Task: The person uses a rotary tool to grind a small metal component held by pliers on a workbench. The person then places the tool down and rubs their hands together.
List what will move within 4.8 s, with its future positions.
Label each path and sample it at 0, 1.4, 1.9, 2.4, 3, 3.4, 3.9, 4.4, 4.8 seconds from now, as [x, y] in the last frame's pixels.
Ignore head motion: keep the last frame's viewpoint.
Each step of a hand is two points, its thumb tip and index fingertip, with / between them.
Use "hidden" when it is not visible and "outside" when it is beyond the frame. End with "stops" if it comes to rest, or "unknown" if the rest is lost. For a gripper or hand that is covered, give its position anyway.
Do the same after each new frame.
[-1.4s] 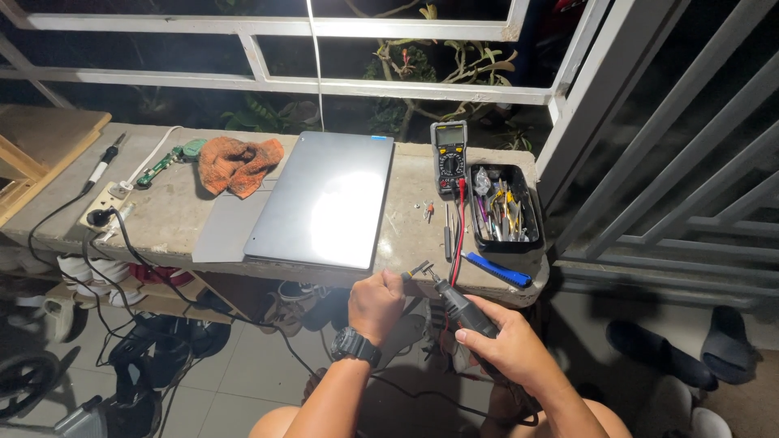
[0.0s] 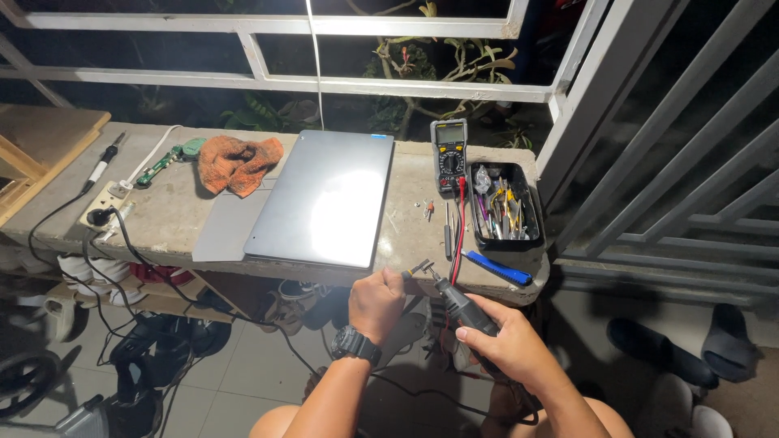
black and gray rotary tool: [473, 324] [484, 288] [469, 271] [487, 275] [472, 268] [438, 243] [427, 208] [412, 224] [409, 222]
yellow-handled pliers: [407, 277] [398, 240] [414, 240] [416, 235] [416, 234] [402, 236] stops
small metal component: [424, 263] [410, 222] hidden hidden hidden hidden hidden hidden hidden
left hand: [387, 269]/[385, 301] [407, 240]/[394, 255] [422, 245]/[402, 247] [429, 241]/[402, 246] [434, 242]/[403, 228] [360, 278]/[364, 276] [394, 274]/[386, 262] [399, 270]/[393, 277] [395, 270]/[395, 266]
right hand: [459, 332]/[452, 301] [503, 279]/[456, 299] [480, 297]/[454, 270] [488, 304]/[472, 278] [461, 290]/[458, 267] [422, 259]/[428, 247] [413, 226]/[421, 233] [400, 245]/[419, 232] [399, 241]/[416, 242]

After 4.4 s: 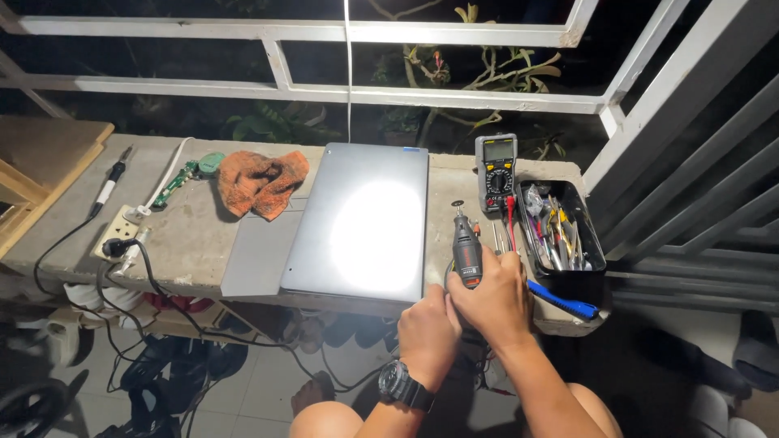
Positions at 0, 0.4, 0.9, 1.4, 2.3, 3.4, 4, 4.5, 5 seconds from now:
left hand: [449, 299]/[442, 306] [446, 299]/[444, 293] [450, 306]/[440, 275] [456, 314]/[457, 297] [416, 307]/[428, 305] [400, 316]/[430, 323] [318, 295]/[333, 352] [341, 302]/[356, 282] [334, 297]/[332, 276]
right hand: [456, 275]/[473, 259] [453, 270]/[470, 270] [445, 262]/[474, 244] [455, 286]/[462, 249] [413, 333]/[400, 290] [405, 383]/[402, 320] [338, 376]/[321, 375] [349, 359]/[352, 292] [301, 399]/[299, 326]

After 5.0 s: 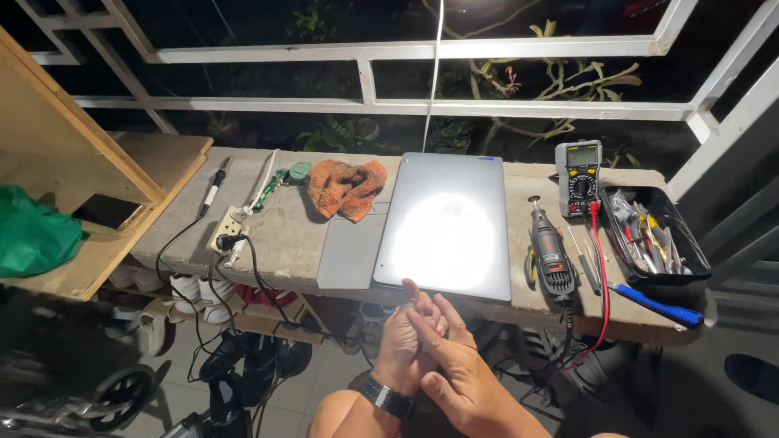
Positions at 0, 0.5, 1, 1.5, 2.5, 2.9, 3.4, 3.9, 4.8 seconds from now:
left hand: [429, 293]/[424, 273] [429, 294]/[425, 278] [435, 295]/[443, 311] [422, 297]/[458, 269] [583, 409]/[538, 310] [560, 433]/[549, 347] [553, 373]/[536, 294] [565, 416]/[566, 336] [462, 400]/[497, 335]
right hand: [426, 377]/[409, 314] [505, 330]/[467, 288] [445, 384]/[416, 314] [474, 365]/[453, 286] [614, 303]/[575, 252] [630, 304]/[598, 248] [591, 325]/[559, 259] [652, 309]/[623, 243] [485, 410]/[472, 320]

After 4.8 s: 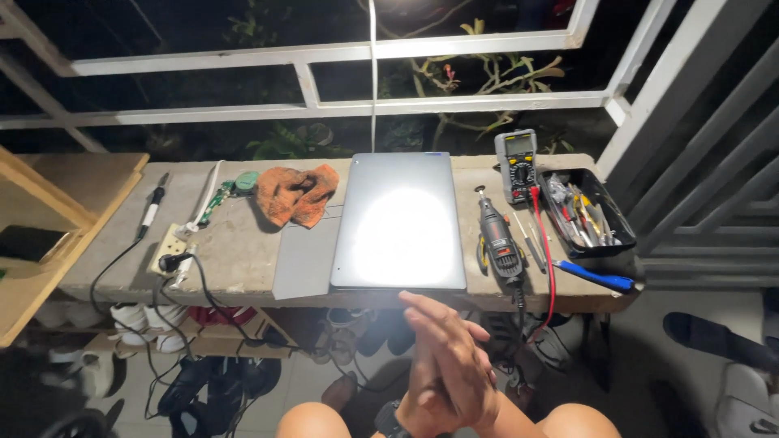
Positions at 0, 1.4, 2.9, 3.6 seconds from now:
left hand: [423, 387]/[455, 321] [435, 333]/[481, 334] [440, 299]/[446, 283] [402, 280]/[438, 311]
right hand: [440, 392]/[424, 308] [429, 333]/[426, 252] [457, 296]/[454, 271] [432, 350]/[417, 293]

